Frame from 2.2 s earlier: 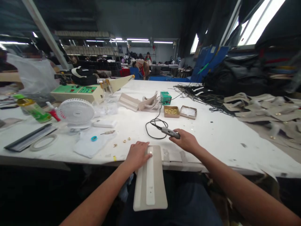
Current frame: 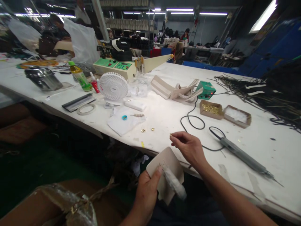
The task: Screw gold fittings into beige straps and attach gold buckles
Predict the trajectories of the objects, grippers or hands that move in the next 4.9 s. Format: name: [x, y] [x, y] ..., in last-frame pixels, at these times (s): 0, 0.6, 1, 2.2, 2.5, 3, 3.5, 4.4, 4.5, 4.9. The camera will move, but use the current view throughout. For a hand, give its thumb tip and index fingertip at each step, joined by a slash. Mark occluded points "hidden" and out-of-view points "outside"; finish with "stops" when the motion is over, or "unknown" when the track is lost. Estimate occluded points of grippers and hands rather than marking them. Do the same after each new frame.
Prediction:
beige panel with strap handle: [166, 174] [215, 187] [234, 196] [231, 211] [222, 201] [221, 196] [216, 189] [215, 182] [215, 181] [218, 189]
small gold fitting: [171, 135] [219, 189] [236, 196] hidden hidden hidden hidden hidden hidden hidden
left hand: [164, 166]/[166, 162] [224, 199]/[218, 195] [247, 216]/[235, 201] [227, 175]/[217, 164] [218, 165]/[212, 160] [213, 162]/[212, 157] [213, 157]/[212, 144] [213, 158]/[217, 157] [213, 159]/[216, 157] [214, 162]/[216, 157]
right hand: [170, 137]/[169, 137] [224, 197]/[221, 194] [242, 206]/[241, 203] [234, 176]/[221, 175] [225, 169]/[229, 174] [220, 162]/[225, 166] [219, 161]/[219, 161] [261, 151]/[255, 152] [261, 148]/[256, 147] [246, 142]/[244, 141]

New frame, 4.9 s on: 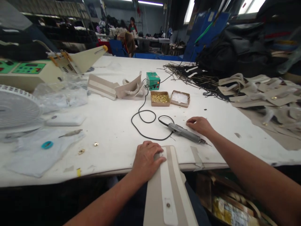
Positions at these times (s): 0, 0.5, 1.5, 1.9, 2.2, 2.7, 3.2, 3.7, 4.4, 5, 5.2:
beige panel with strap handle: [167, 187] [170, 190] [171, 194] [172, 193] [172, 193] [171, 190] [172, 191] [173, 193] [173, 194] stops
grey electric screwdriver: [186, 133] [186, 133] [186, 133] [186, 133] [186, 133] [182, 132] [187, 128] [187, 133] [184, 135] [176, 134] [178, 134]
right hand: [188, 124]/[187, 124] [189, 121]/[190, 123] [164, 155]/[166, 160] [164, 155]/[165, 158] [163, 155]/[166, 157] [178, 140]/[179, 135] [187, 129]/[182, 129] [165, 135]/[170, 138] [160, 139]/[165, 142] [155, 144]/[160, 147] [157, 142]/[162, 146]

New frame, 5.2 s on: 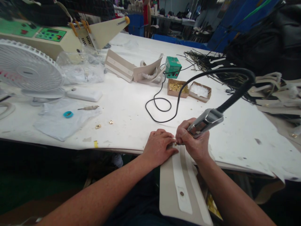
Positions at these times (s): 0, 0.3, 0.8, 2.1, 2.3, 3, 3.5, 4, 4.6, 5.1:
beige panel with strap handle: [181, 181] [181, 181] [178, 178] [187, 195] [175, 189] [175, 203] [176, 212] [180, 199] [179, 186] [171, 169]
grey electric screwdriver: [201, 124] [204, 125] [196, 128] [197, 135] stops
left hand: [178, 151]/[177, 142] [178, 151]/[177, 142] [176, 150]/[176, 143] [167, 157]/[180, 155] [179, 180]/[180, 165] [176, 174]/[182, 165] [176, 175]/[181, 170] [174, 160]/[179, 156] [177, 173]/[180, 165] [178, 177]/[179, 171]
right hand: [178, 129]/[183, 133] [180, 128]/[185, 133] [176, 129]/[181, 135] [214, 180]/[196, 178] [195, 169]/[183, 163] [185, 171]/[181, 166] [188, 182]/[180, 175] [203, 172]/[195, 156] [200, 188]/[203, 184] [186, 196]/[185, 196]

